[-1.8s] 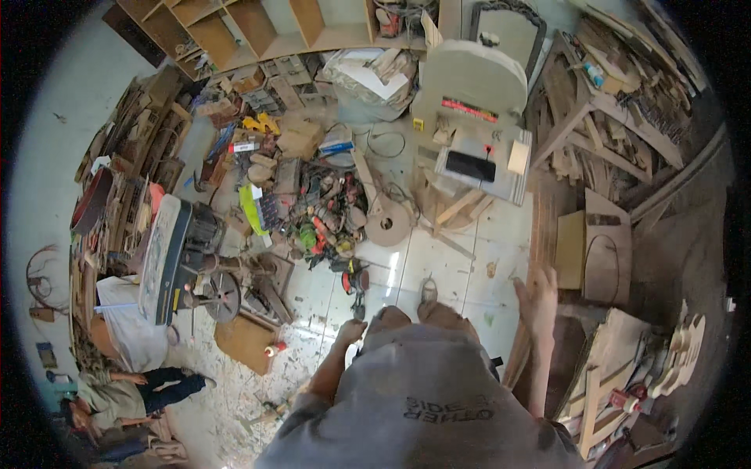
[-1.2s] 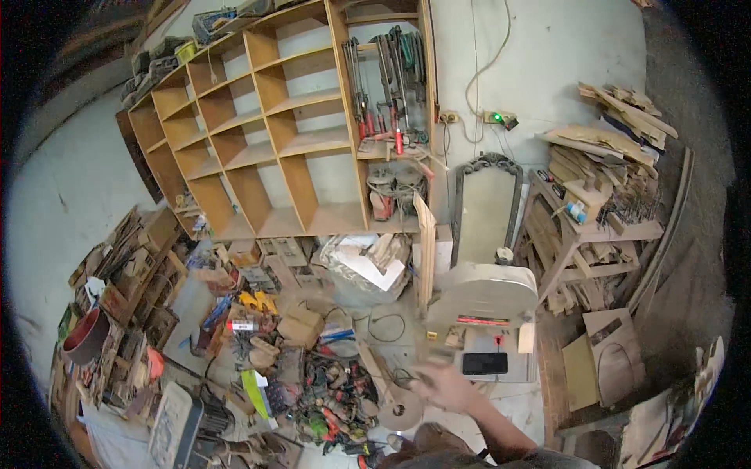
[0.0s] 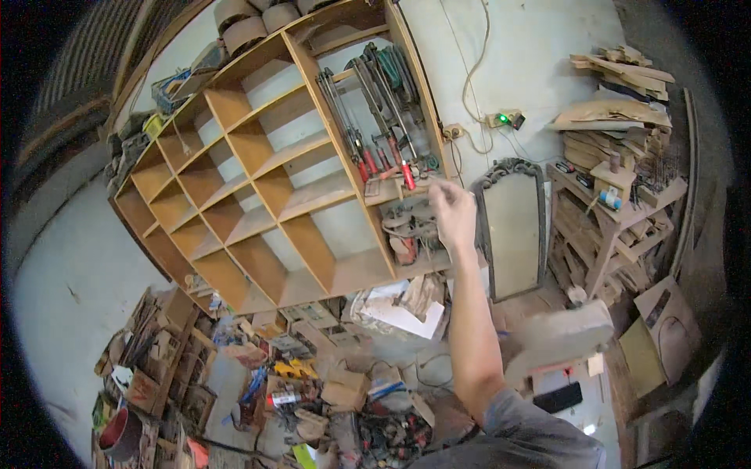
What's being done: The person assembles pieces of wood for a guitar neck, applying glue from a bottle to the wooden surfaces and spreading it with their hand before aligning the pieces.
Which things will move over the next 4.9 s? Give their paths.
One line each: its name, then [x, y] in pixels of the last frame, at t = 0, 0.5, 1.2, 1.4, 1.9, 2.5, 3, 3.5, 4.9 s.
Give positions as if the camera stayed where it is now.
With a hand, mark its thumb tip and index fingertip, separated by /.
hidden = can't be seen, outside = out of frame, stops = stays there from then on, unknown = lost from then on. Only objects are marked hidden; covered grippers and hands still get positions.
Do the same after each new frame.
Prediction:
small green C-clamp: [390, 69] [390, 69] [390, 69] [390, 69] [385, 66] [383, 65] [381, 55] [354, 95] hidden
left hand: [332, 439]/[335, 439] [369, 344]/[369, 341] [376, 336]/[375, 335] [371, 330]/[370, 330] [358, 323]/[357, 324] [349, 318]/[347, 320] [337, 313]/[336, 315] [310, 255]/[315, 250] [334, 326]/[344, 328]
right hand: [432, 189]/[433, 185] [400, 108]/[408, 106] [386, 101]/[391, 105] [400, 88]/[399, 80] [398, 76]/[400, 74] [398, 72]/[399, 74] [392, 57]/[398, 57] [369, 117]/[363, 102] [401, 75]/[404, 76]

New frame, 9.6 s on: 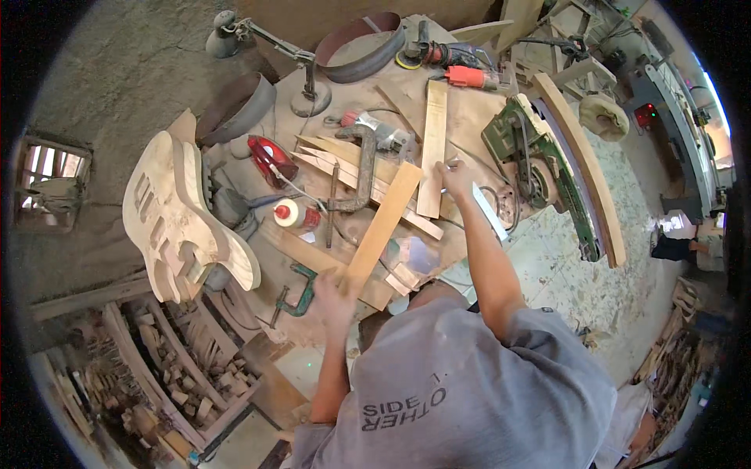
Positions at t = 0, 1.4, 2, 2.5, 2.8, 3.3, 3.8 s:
long bevelled wooden neck blank: [380, 230] [355, 213] [359, 185] [349, 183] [347, 179] stops
short bevelled wooden piece: [433, 149] [440, 149] [375, 113] [355, 155] [353, 152] [343, 141] [332, 123]
left hand: [354, 283]/[334, 268] [338, 205]/[369, 194] [353, 165]/[374, 157] [354, 157]/[350, 150] [356, 159]/[349, 151] [358, 164]/[351, 156] [362, 165]/[355, 158]
right hand: [436, 164]/[449, 166] [456, 169]/[446, 164] [408, 192]/[413, 158] [403, 215]/[401, 183] [403, 215]/[400, 184] [396, 209]/[392, 178] [389, 195]/[385, 161]

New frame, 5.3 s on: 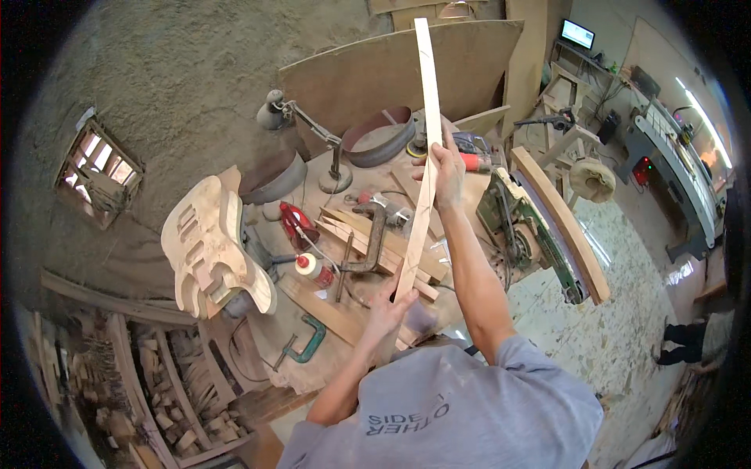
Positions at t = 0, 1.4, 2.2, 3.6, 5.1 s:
long bevelled wooden neck blank: [413, 258] [380, 278] [378, 317] [373, 319] [369, 314]
short bevelled wooden piece: [429, 108] [443, 157] [431, 235] [433, 217] [433, 217]
glue bottle with red label: [313, 270] [313, 270] [313, 270] [307, 272] [415, 232]
left hand: [416, 293]/[405, 270] [386, 312]/[381, 290] [369, 333]/[368, 323] [332, 384]/[328, 382] [345, 334]/[346, 331]
right hand: [438, 149]/[441, 124] [432, 186]/[448, 168] [441, 256]/[453, 239] [308, 285]/[305, 265] [397, 249]/[416, 208]

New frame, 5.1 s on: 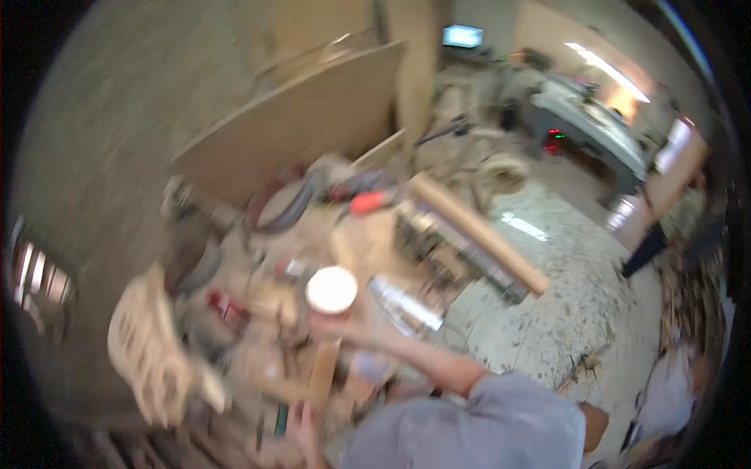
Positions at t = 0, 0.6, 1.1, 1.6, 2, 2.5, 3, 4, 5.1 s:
long bevelled wooden neck blank: [322, 375] [320, 371] [323, 366] [324, 371] [321, 372] [330, 361] [330, 360] [329, 402] [330, 404]
glue bottle with red label: [332, 298] [347, 294] [353, 272] [348, 290] [308, 306] [344, 278] [398, 301] [321, 355] [318, 355]
left hand: [306, 401]/[307, 397] [307, 388]/[302, 384] [302, 395]/[297, 391] [314, 388]/[303, 381] [318, 384]/[300, 372] [341, 383]/[312, 365] [335, 384]/[312, 365] [343, 417]/[315, 396] [342, 423]/[313, 402]
right hand: [318, 321]/[325, 277] [333, 314]/[340, 278] [329, 308]/[339, 253] [322, 313]/[342, 266] [314, 310]/[328, 267] [331, 286]/[346, 242] [359, 304]/[372, 237] [305, 368]/[301, 288] [307, 372]/[294, 280]

